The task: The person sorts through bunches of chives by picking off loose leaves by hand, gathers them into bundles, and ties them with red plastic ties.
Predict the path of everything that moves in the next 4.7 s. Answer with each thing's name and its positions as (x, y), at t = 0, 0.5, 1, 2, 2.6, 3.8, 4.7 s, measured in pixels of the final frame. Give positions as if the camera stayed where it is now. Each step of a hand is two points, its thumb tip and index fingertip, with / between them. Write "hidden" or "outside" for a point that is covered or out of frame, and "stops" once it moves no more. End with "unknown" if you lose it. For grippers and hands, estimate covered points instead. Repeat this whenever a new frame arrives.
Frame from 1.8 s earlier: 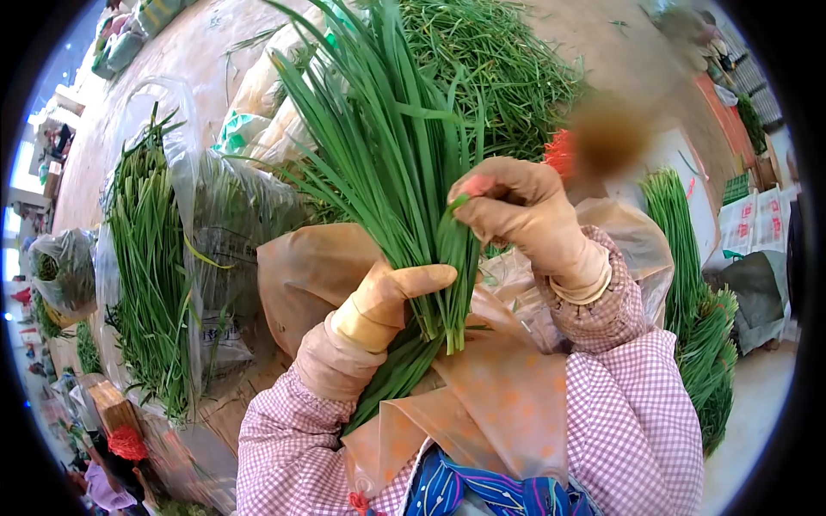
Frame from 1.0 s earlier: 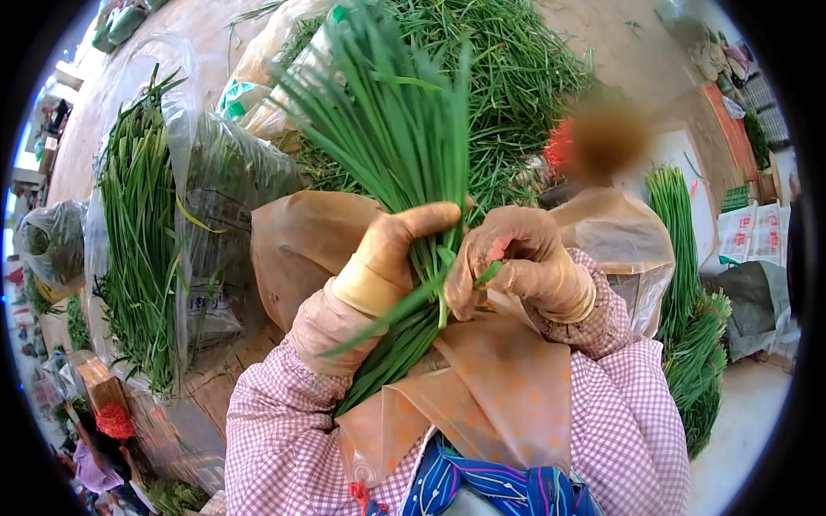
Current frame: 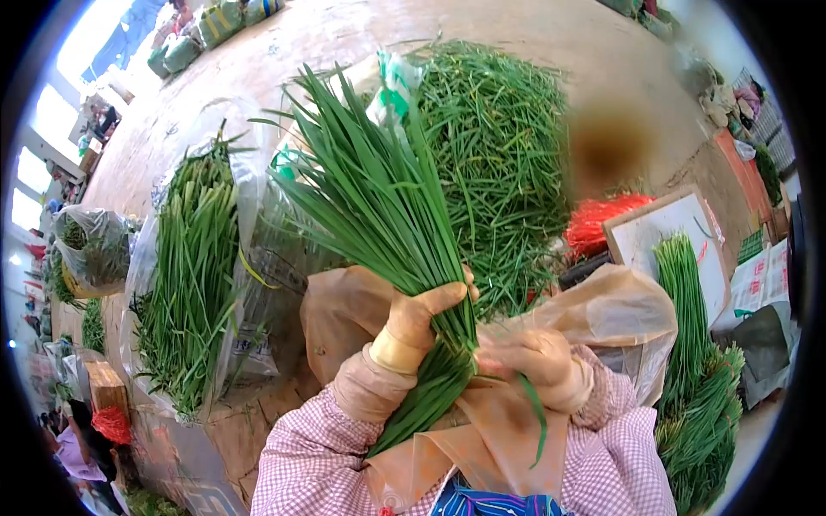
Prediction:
large bunch of green chives: (387, 206) (445, 201) (513, 203) (692, 258) hidden hidden hidden
smaller bunch of green chives: (426, 393) (426, 393) (426, 393) (426, 393) (426, 393) (599, 270) (429, 242)
left hand: (461, 287)/(458, 263) (490, 342)/(498, 291) (511, 357)/(523, 305) (519, 228)/(550, 229) (398, 303)/(376, 282) (480, 350)/(491, 344) (496, 323)/(497, 276)
right hand: (495, 375)/(483, 359) (499, 346)/(491, 278) (504, 321)/(493, 296) (703, 273)/(703, 243) (600, 297)/(607, 244) (645, 260)/(655, 246) (500, 325)/(486, 298)

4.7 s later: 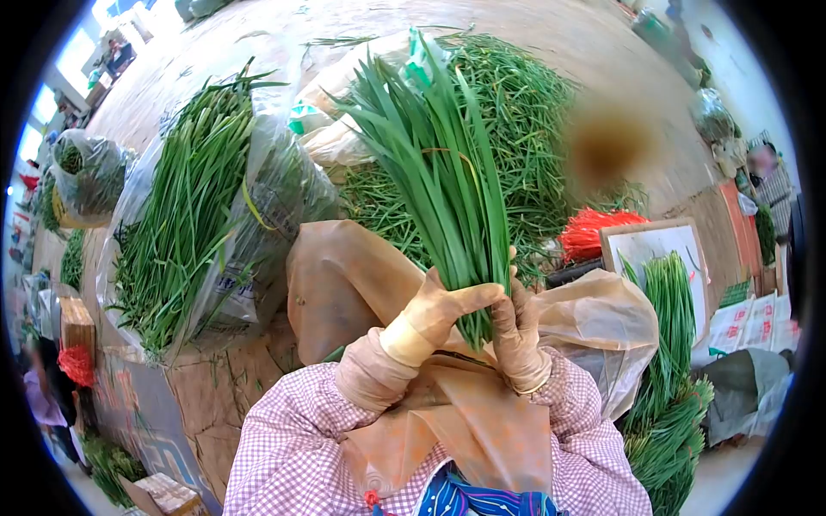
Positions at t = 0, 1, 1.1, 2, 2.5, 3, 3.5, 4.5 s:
smaller bunch of green chives: (445, 200) (452, 204) (456, 200) (405, 210) (510, 201) (511, 216) (510, 214) (523, 221)
left hand: (499, 289)/(503, 247) (496, 310)/(500, 289) (495, 308)/(504, 277) (467, 259)/(465, 230) (516, 331)/(522, 298) (520, 338)/(521, 306) (513, 343)/(517, 306) (511, 353)/(517, 315)
right hand: (499, 295)/(487, 269) (501, 209)/(498, 201) (516, 210)/(514, 208) (555, 298)/(533, 291) (485, 297)/(477, 273) (528, 317)/(529, 292) (611, 201)/(601, 173) (644, 194)/(626, 185)

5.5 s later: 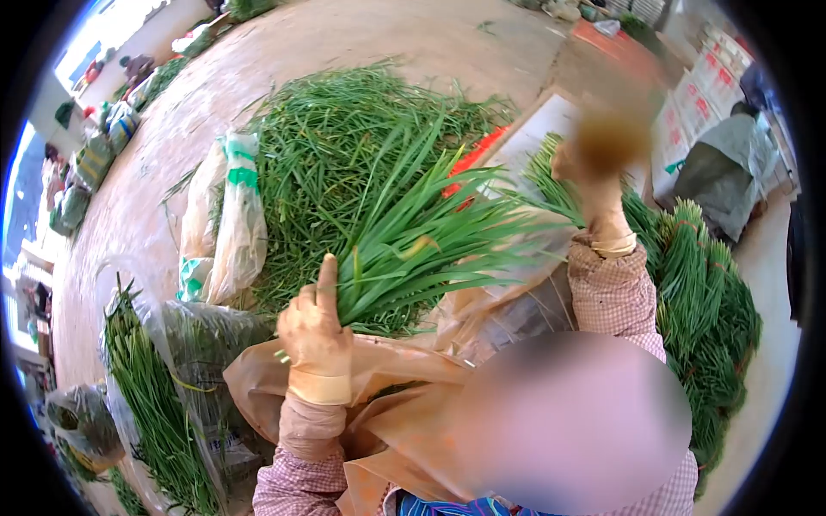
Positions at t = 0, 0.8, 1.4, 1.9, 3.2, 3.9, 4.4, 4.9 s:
smaller bunch of green chives: (407, 258) (367, 282) (360, 294) (389, 278) (395, 282) (403, 288) (404, 284) (394, 289)
left hand: (336, 319)/(328, 256) (313, 300)/(331, 252) (304, 304)/(327, 255) (309, 321)/(313, 265) (314, 319)/(315, 272) (321, 321)/(317, 276) (330, 314)/(312, 273) (327, 314)/(308, 275)
right hand: (561, 147)/(556, 149) (414, 278)/(422, 294) (386, 283)/(383, 273) (587, 166)/(578, 163) (448, 222)/(455, 226) (486, 159)/(469, 177) (481, 197)/(485, 203) (547, 147)/(538, 144)

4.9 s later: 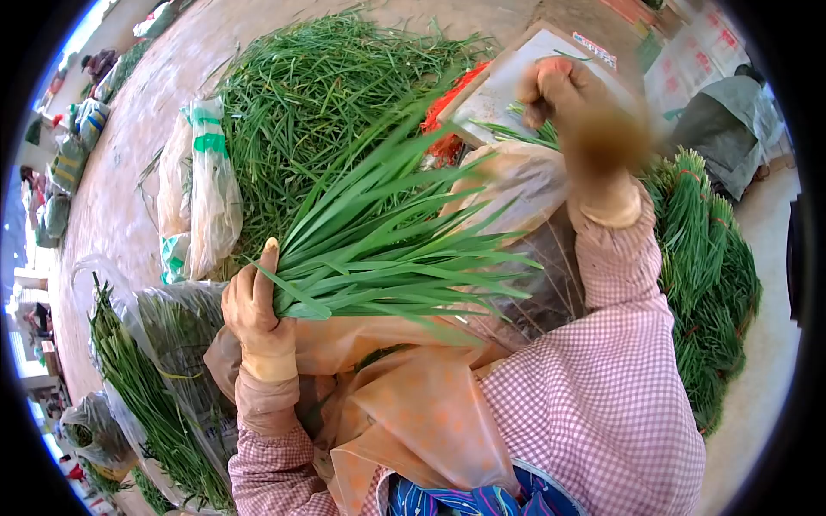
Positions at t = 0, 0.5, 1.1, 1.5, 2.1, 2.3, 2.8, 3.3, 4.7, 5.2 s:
smaller bunch of green chives: (368, 245) (367, 250) (370, 246) (364, 235) (378, 240) (366, 237) (304, 204) (336, 186) (393, 214) (388, 226)
left hand: (295, 282)/(268, 240) (299, 280)/(271, 239) (300, 277)/(277, 236) (287, 275)/(267, 237) (295, 278)/(279, 236) (282, 279)/(276, 234) (325, 264)/(338, 241) (345, 302)/(359, 273) (368, 333)/(383, 312) (366, 332)/(379, 310)
right hand: (543, 70)/(532, 66) (440, 248)/(447, 232) (441, 206)/(453, 205) (542, 76)/(523, 81) (428, 142)/(434, 154) (509, 76)/(497, 83) (453, 199)/(451, 187) (342, 333)/(305, 309) (469, 92)/(473, 89) (401, 134)/(395, 127)

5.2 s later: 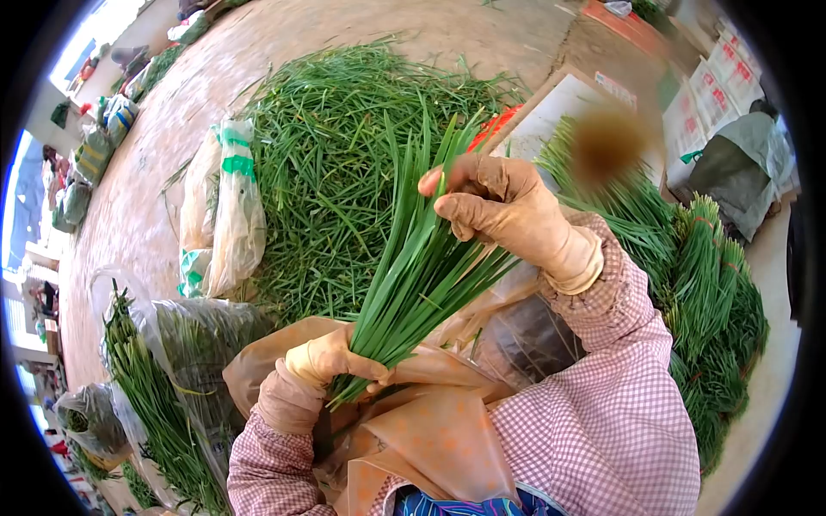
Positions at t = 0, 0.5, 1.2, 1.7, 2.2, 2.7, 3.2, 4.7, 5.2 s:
smaller bunch of green chives: (413, 277) (402, 259) (466, 243) (663, 173) (640, 169) (670, 171) (672, 132) (601, 172) hidden
left hand: (384, 375)/(398, 355) (385, 360)/(389, 350) (431, 347)/(433, 319) (497, 183)/(504, 154) (543, 160)/(548, 151) (530, 197)/(535, 185) (587, 137)/(586, 132) (542, 134)/(538, 117) (575, 199)/(622, 159)
right hand: (435, 205)/(429, 195) (469, 183)/(469, 200) (416, 332)/(374, 308) (647, 212)/(655, 187) (621, 197)/(631, 172) (648, 202)/(655, 183) (655, 161)/(674, 134) (587, 207)/(614, 154) (610, 193)/(633, 154)

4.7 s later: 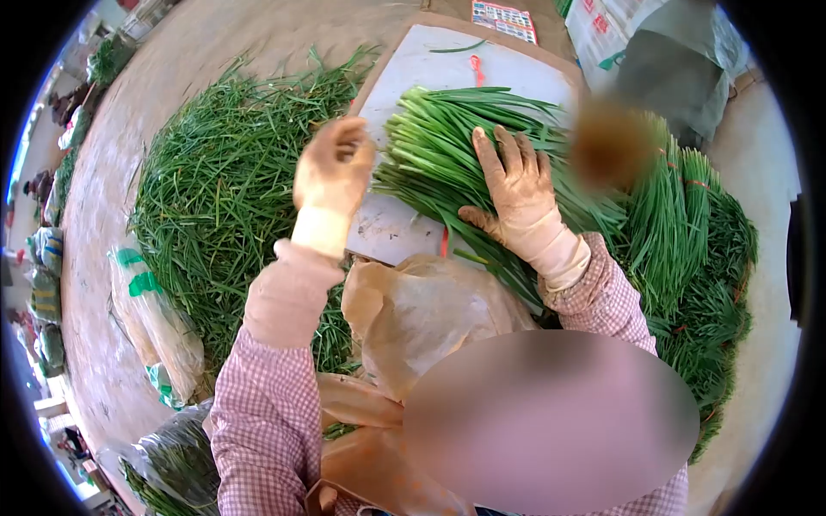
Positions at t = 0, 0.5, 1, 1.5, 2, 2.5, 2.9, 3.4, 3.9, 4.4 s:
thick stack of sorted chives: (478, 168) (485, 184) (519, 172) (527, 149) (487, 161) (471, 199) (471, 199) (485, 217) (482, 222) (477, 227)
red plastic tie: (478, 75) (478, 75) (425, 252) (464, 173) (484, 196) (441, 276) (434, 261) (465, 139) (463, 145) (454, 149)
left hand: (367, 148)/(358, 124) (448, 210)/(497, 133) (435, 192)/(498, 128) (470, 204)/(478, 159) (465, 190)/(488, 167) (424, 252)/(450, 227) (425, 259)/(426, 242) (475, 219)/(472, 213) (460, 188)/(449, 188) (455, 186)/(441, 191)
right hand: (468, 213)/(482, 131) (490, 192)/(511, 121) (439, 258)/(440, 248) (476, 166)/(474, 153) (479, 89)/(487, 91) (469, 122)/(478, 122) (479, 126)/(481, 123) (465, 153)/(459, 148) (467, 156)/(464, 154) (461, 170)/(459, 159)

